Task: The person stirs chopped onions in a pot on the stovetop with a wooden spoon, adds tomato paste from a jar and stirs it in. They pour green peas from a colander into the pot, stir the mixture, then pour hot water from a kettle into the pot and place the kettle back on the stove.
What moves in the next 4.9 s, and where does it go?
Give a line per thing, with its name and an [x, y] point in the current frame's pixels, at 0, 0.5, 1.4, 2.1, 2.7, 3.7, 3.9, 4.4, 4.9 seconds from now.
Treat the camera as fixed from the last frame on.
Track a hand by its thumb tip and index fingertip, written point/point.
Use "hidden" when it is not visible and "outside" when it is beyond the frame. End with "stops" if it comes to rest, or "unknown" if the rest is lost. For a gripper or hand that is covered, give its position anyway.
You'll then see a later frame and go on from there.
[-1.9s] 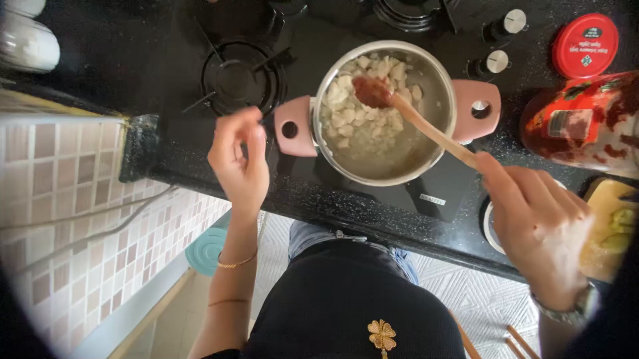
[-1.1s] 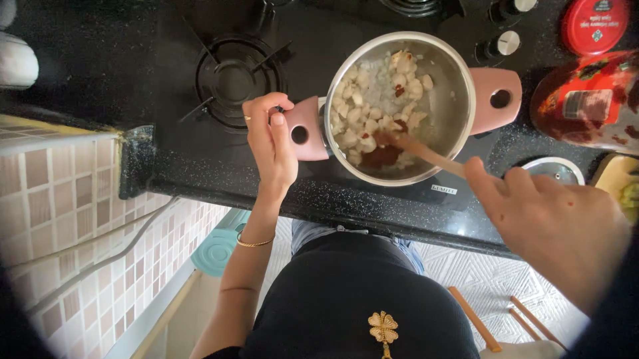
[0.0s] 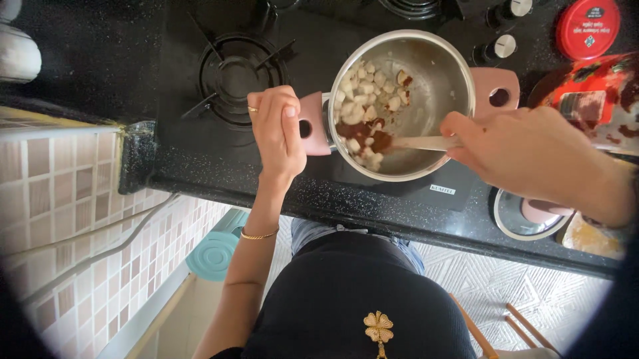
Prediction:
wooden spoon: [419, 144] [440, 97] [445, 96] [435, 76] [409, 107] [429, 97] [410, 136] [422, 111] [448, 87]
left hand: [291, 103]/[298, 112] [292, 103]/[300, 111] [292, 102]/[300, 110] [289, 97]/[297, 109] [290, 99]/[299, 109] [290, 99]/[298, 110] [286, 115]/[279, 110] [291, 112]/[290, 133] [295, 113]/[292, 135]
right hand: [451, 153]/[459, 131] [497, 127]/[504, 106] [510, 131]/[508, 117] [487, 116]/[476, 94] [455, 142]/[451, 125] [483, 128]/[476, 107] [465, 165]/[445, 135] [474, 148]/[450, 126] [523, 138]/[492, 108]

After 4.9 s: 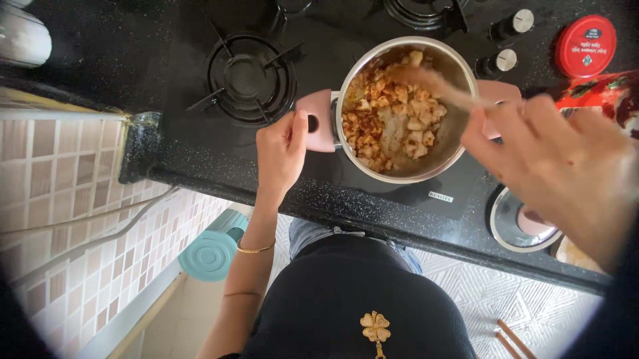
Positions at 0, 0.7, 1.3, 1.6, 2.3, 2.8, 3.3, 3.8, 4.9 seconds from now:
wooden spoon: [451, 94] [405, 125] [428, 145] [404, 138] [453, 106] [456, 133] [405, 136] [411, 112] [434, 152]
right hand: [520, 145]/[492, 115] [441, 152]/[448, 141] [488, 177]/[458, 144] [456, 178]/[432, 137] [525, 133]/[497, 98] [519, 143]/[488, 130] [433, 159]/[428, 133] [457, 149]/[439, 113] [520, 182]/[458, 149]

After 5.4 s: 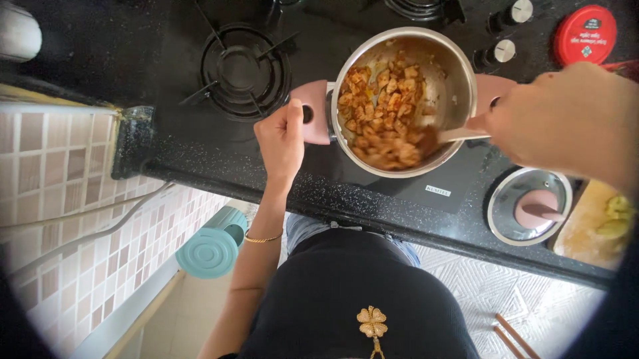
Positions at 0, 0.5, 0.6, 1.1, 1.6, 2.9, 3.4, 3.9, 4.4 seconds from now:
wooden spoon: [456, 135] [422, 111] [442, 102] [423, 144] [443, 135] outside outside outside outside
large tomato paste jar with red label: [621, 70] [621, 70] [621, 70] [621, 70] [621, 70] outside outside [631, 195] [631, 195]
left hand: [296, 102]/[293, 129] [300, 103]/[296, 131] [300, 104]/[296, 131] [298, 104]/[294, 131] [299, 102]/[294, 129] outside outside [615, 253]/outside [600, 255]/outside
right hand: [516, 138]/[513, 138] [456, 142]/[454, 120] [484, 146]/[481, 123] [465, 180]/[451, 146] [505, 178]/[474, 142] outside outside outside outside

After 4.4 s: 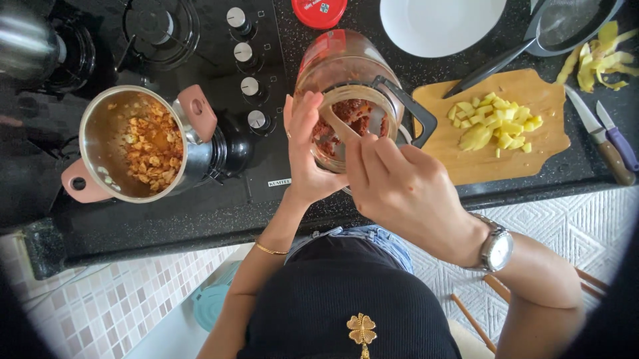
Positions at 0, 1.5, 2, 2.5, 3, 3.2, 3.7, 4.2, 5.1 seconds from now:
wooden spoon: [341, 130] [382, 152] [382, 174] [385, 170] [409, 153] [413, 149] [399, 85] [204, 136] [158, 146]
large tomato paste jar with red label: [347, 92] [345, 106] [351, 108] [356, 106] [358, 96] [353, 80] [359, 31] [390, 27] [390, 27]
left hand: [367, 156]/[313, 107] [382, 180]/[326, 151] [381, 184]/[324, 148] [384, 172]/[329, 131] [391, 152]/[336, 96] [381, 130]/[321, 66] [354, 46]/outside [198, 243]/[209, 216] [116, 161]/[111, 160]
right hand: [376, 171]/[360, 132] [417, 193]/[388, 145] [420, 207]/[406, 174] [425, 209]/[408, 184] [451, 202]/[437, 175] [458, 204]/[446, 176] [440, 151]/[436, 119] [243, 162]/[227, 137] [190, 167]/[164, 143]

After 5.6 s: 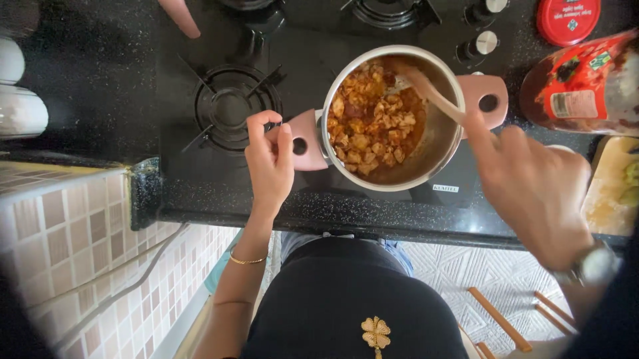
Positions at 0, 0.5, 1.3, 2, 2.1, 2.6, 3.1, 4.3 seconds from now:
wooden spoon: [439, 101] [406, 163] [406, 165] [416, 156] [403, 154] [433, 123] [425, 150] [407, 133]
right hand: [495, 141]/[471, 108] [491, 203]/[452, 171] [492, 202]/[450, 171] [461, 185]/[460, 154] [431, 187]/[432, 158] [468, 173]/[474, 150] [471, 189]/[458, 160] [451, 166]/[447, 138]

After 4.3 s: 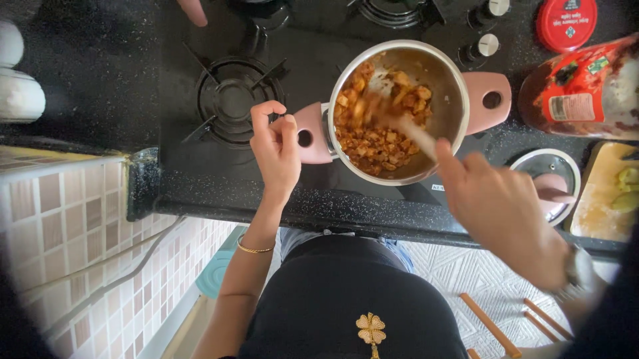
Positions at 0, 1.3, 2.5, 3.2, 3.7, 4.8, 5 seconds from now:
wooden spoon: [415, 134] [397, 125] [437, 96] [429, 88] [429, 152] [424, 154] [397, 141]
left hand: [289, 115]/[284, 111] [289, 115]/[291, 115] [289, 115]/[285, 111] [288, 114]/[283, 110] [288, 115]/[284, 112] [290, 122]/[283, 146] [287, 123]/[285, 145]
right hand: [458, 168]/[455, 140] [438, 169]/[436, 140] [474, 124]/[480, 97] [481, 122]/[449, 88] [471, 170]/[442, 144] [475, 193]/[466, 156] [469, 177]/[434, 140]

